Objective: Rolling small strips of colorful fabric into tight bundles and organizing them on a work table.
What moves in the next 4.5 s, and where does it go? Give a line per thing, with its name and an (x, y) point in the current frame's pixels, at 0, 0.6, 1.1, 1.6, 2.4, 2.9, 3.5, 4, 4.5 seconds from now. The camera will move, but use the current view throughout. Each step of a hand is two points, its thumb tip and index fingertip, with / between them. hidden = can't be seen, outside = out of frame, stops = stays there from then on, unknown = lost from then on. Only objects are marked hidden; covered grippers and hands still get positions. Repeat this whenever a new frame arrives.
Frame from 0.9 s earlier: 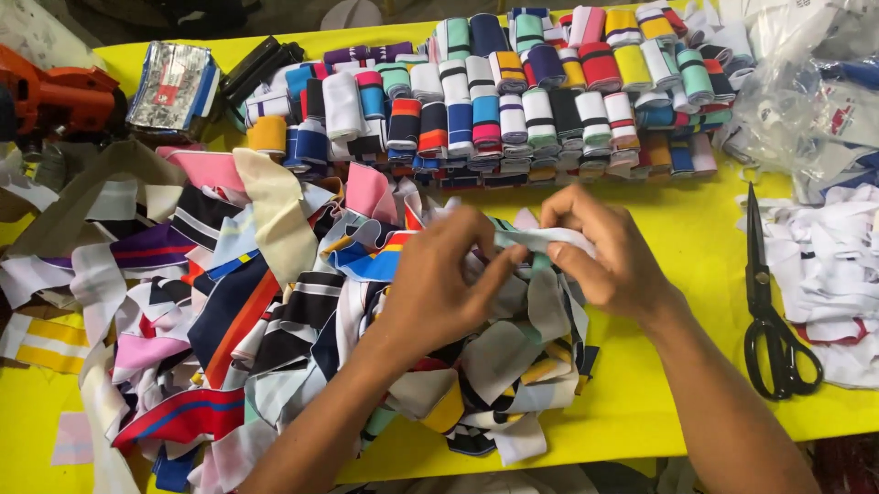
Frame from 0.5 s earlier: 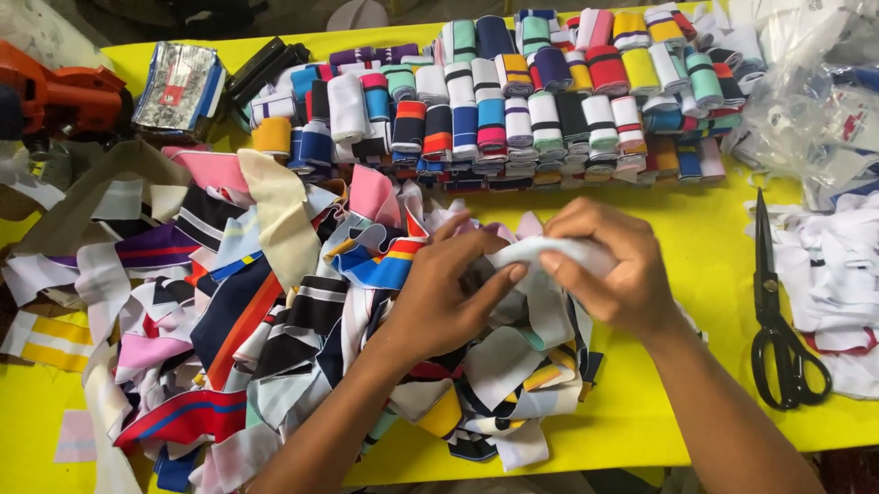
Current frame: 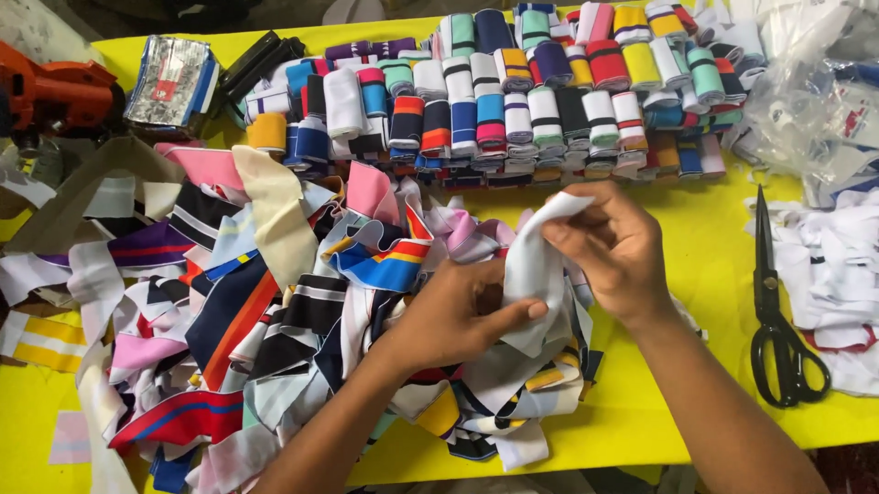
white fabric strip with mint and black stripe: (536, 268) (521, 265) (514, 260) (513, 271) (516, 275) (515, 276) (517, 269) stops
left hand: (539, 310)/(525, 311) (518, 260)/(501, 266) (501, 243)/(490, 256) (503, 247)/(503, 243) (496, 248)/(513, 236) (499, 254)/(508, 239) (504, 251)/(512, 233) (506, 252)/(517, 234) (492, 253)/(511, 242)
right hand: (551, 232)/(559, 206) (538, 252)/(538, 175) (529, 244)/(524, 210) (522, 254)/(512, 233) (532, 254)/(525, 244) (528, 255)/(523, 244) (527, 256)/(524, 243) (534, 258)/(527, 244) (537, 254)/(527, 243)

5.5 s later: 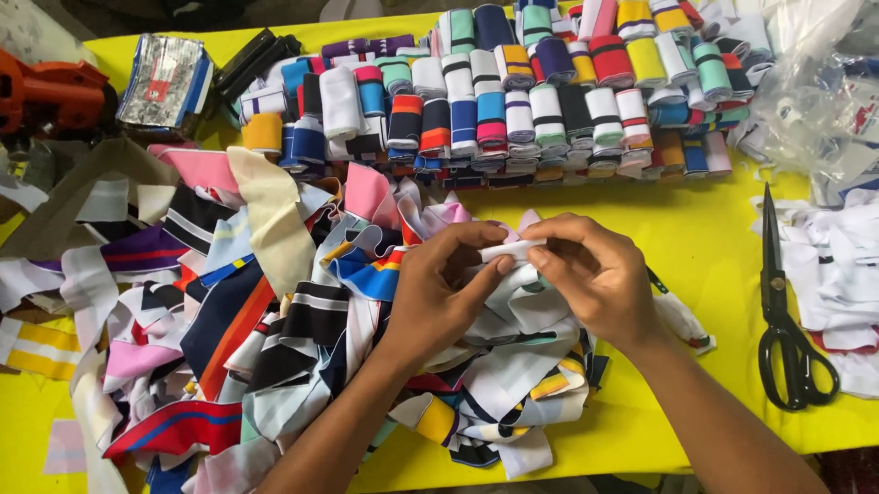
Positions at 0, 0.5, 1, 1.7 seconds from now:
left hand: (509, 265)/(505, 232) (517, 272)/(509, 229) (528, 283)/(517, 227) (499, 256)/(505, 235)

